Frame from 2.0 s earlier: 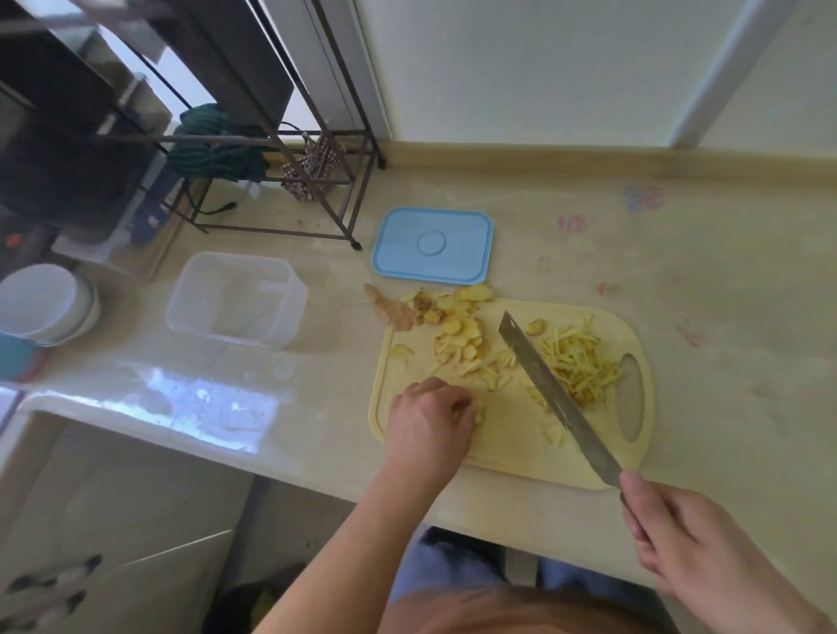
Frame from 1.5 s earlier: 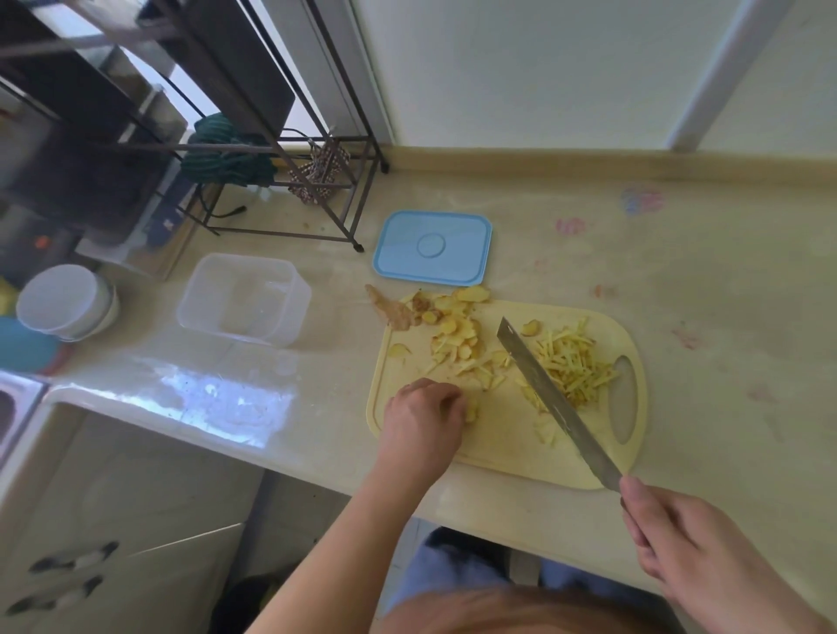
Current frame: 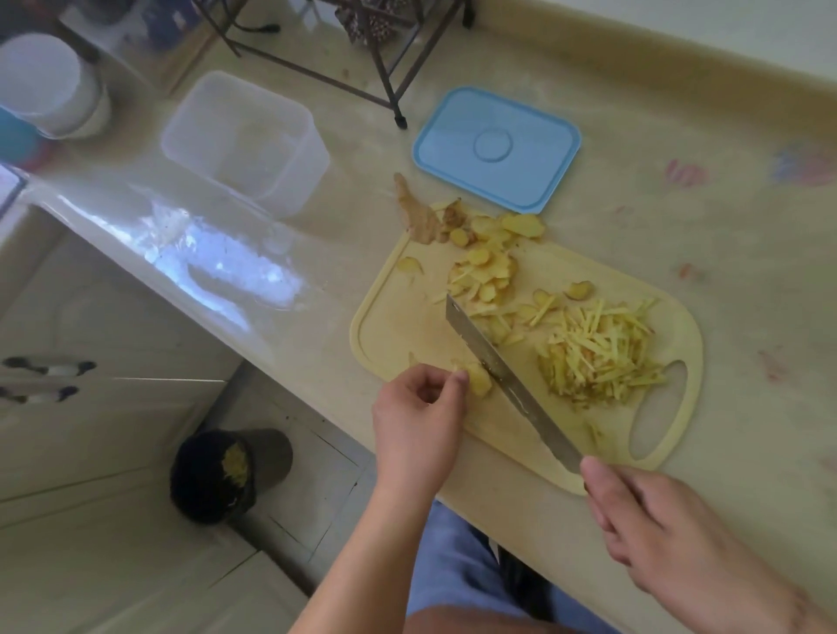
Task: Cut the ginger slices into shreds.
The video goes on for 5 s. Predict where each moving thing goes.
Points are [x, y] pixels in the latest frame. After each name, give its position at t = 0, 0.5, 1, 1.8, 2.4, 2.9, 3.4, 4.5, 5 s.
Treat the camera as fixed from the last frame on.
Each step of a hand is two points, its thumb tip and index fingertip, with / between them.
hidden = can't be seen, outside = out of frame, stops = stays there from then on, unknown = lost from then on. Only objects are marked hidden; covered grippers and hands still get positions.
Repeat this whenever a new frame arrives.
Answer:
steel kitchen knife: [519, 393] [520, 396] [521, 404] [520, 408] [509, 396] [503, 389] [495, 382] stops
small stack of ginger slices: [476, 379] [472, 376] [482, 379] hidden hidden hidden hidden [501, 385] [503, 385]
left hand: [458, 370]/[462, 395] [493, 384]/[488, 433] [474, 385]/[475, 378] [475, 380]/[482, 375] [476, 377]/[479, 377] [469, 379]/[479, 379] [468, 381]/[479, 379] [463, 382]/[477, 384] [463, 382]/[474, 385]
right hand: [584, 459]/[621, 522] [594, 473]/[626, 520] [590, 473]/[622, 530] [599, 473]/[604, 528] [578, 461]/[613, 526] [572, 462]/[607, 527] [558, 448]/[589, 519] [573, 468]/[603, 541] [564, 463]/[590, 535]

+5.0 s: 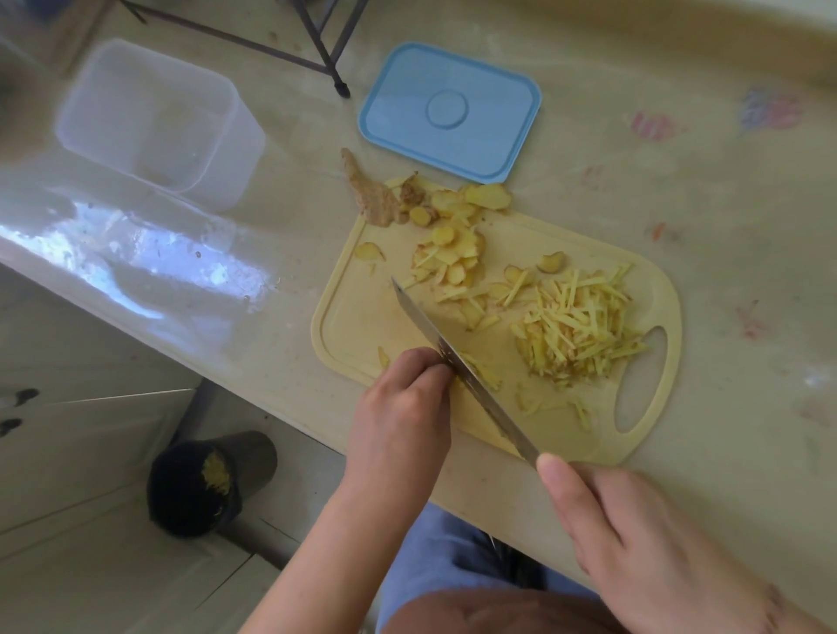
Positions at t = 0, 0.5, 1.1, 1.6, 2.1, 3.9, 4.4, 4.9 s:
steel kitchen knife: [472, 380] [469, 381] [467, 376] [453, 362] [458, 378] [604, 425] [727, 445] [655, 424]
left hand: [439, 375]/[451, 375] [440, 380]/[456, 378] [433, 385]/[446, 382] [435, 384]/[451, 380] [435, 385]/[445, 384] [441, 294]/[458, 263] [496, 298]/[514, 265] [491, 288]/[476, 287]
right hand: [554, 460]/[586, 525] [549, 468]/[578, 538] [550, 466]/[581, 525] [521, 439]/[557, 506] [540, 466]/[568, 525] [668, 491]/[711, 580] outside [696, 551]/outside

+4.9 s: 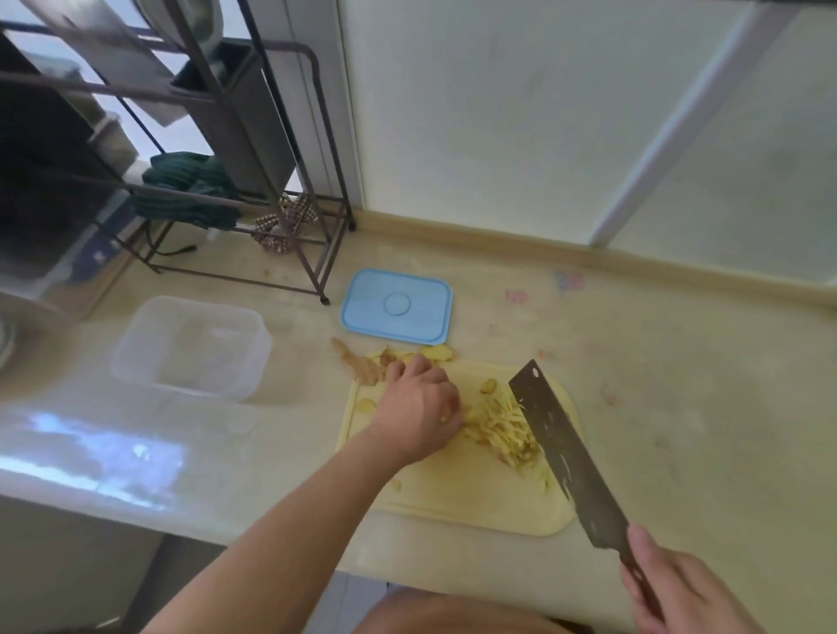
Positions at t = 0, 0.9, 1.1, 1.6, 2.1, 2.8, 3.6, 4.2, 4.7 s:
steel kitchen knife: [574, 465] [588, 461] [603, 463] [602, 462] [596, 469] [605, 474] [570, 475] [558, 471] [560, 471]
stack of large ginger slices: [437, 353] [437, 353] [437, 353] [440, 351] [419, 372] [387, 403] [388, 448] [394, 442] [400, 435]
left hand: [459, 412]/[448, 413] [435, 331]/[429, 332] [426, 340]/[420, 344] [424, 351]/[434, 344] [423, 343]/[423, 350] [385, 398]/[386, 397] [413, 351]/[427, 339] [389, 452]/[385, 435] [395, 441]/[389, 428]
right hand: [613, 524]/[627, 607] [627, 524]/[641, 607] [642, 514]/[650, 608] [655, 535]/[662, 605] [631, 531]/[646, 612] [652, 566]/[660, 625] [614, 557]/[633, 617] [598, 560]/[612, 608] [598, 558]/[618, 608]

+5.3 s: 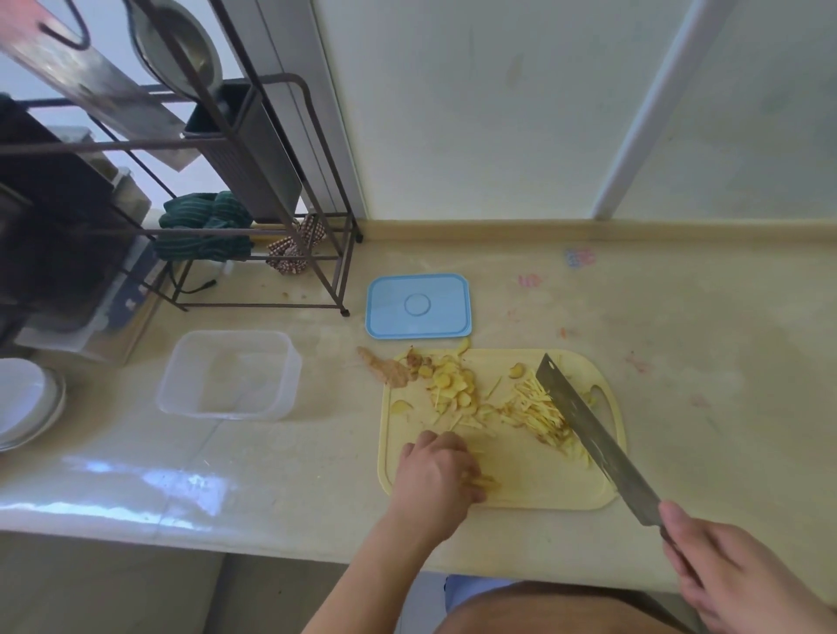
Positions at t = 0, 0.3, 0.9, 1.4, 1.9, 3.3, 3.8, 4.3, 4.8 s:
steel kitchen knife: [603, 447] [601, 450] [601, 457] [562, 475] [550, 461] [535, 463] [537, 473] [541, 479] [543, 476]
stack of large ginger slices: [481, 481] [483, 470] [460, 453] [497, 466] [501, 479] stops
left hand: [486, 479]/[481, 459] [478, 473]/[475, 458] [463, 461]/[452, 444] [497, 470]/[479, 460] [510, 492]/[492, 473] [513, 484]/[502, 483] [509, 485]/[501, 480] [507, 484]/[502, 485] [507, 482]/[505, 486]
right hand: [662, 530]/[684, 570] [661, 534]/[686, 573] [660, 535]/[683, 583] [616, 502]/[662, 556] [622, 481]/[643, 513] [606, 477]/[634, 494] [605, 482]/[631, 508] [625, 486]/[641, 522] [610, 478]/[649, 526]

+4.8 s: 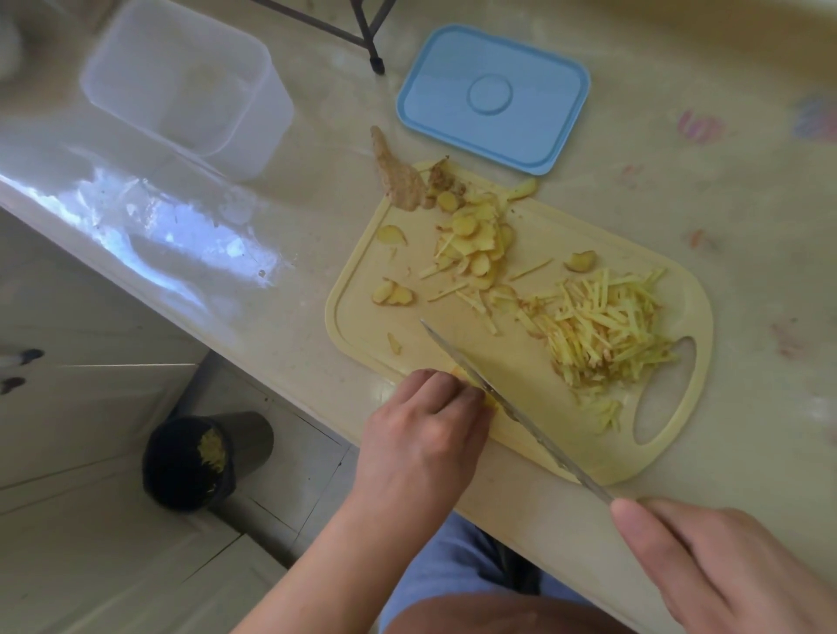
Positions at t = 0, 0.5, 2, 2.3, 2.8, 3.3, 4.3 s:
steel kitchen knife: [524, 421] [509, 395] [496, 395] [507, 406] [494, 396] [483, 392] [503, 413]
left hand: [477, 395]/[473, 398] [478, 395]/[470, 406] [469, 390]/[474, 393] [464, 395]/[474, 394] [460, 399]/[473, 396] [456, 400]/[468, 393] [463, 401]/[470, 402]
right hand: [631, 502]/[639, 565] [594, 476]/[625, 519] [578, 466]/[630, 525] [599, 477]/[622, 512] [582, 465]/[612, 520] [568, 456]/[618, 521] [607, 500]/[619, 523]

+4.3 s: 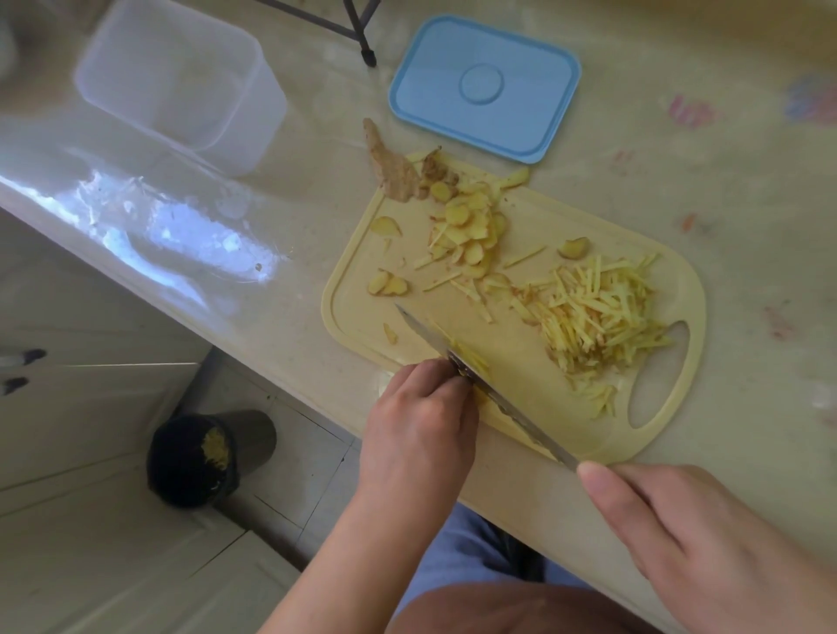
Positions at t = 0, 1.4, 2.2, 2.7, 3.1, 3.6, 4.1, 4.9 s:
steel kitchen knife: [497, 397] [467, 379] [486, 397] [487, 400] [469, 378] [478, 401] [475, 383] [575, 388]
left hand: [459, 389]/[466, 389] [449, 401]/[469, 395] [454, 399]/[464, 398] [441, 408]/[453, 401] [443, 406]/[458, 399] [446, 405]/[455, 393] [441, 393]/[461, 387] [405, 382]/[413, 377]
right hand: [598, 476]/[613, 502] [552, 447]/[602, 509] [585, 477]/[625, 531] [581, 480]/[612, 527] [551, 453]/[592, 519] [566, 483]/[596, 532] [564, 453]/[601, 518] [664, 452]/[692, 529]

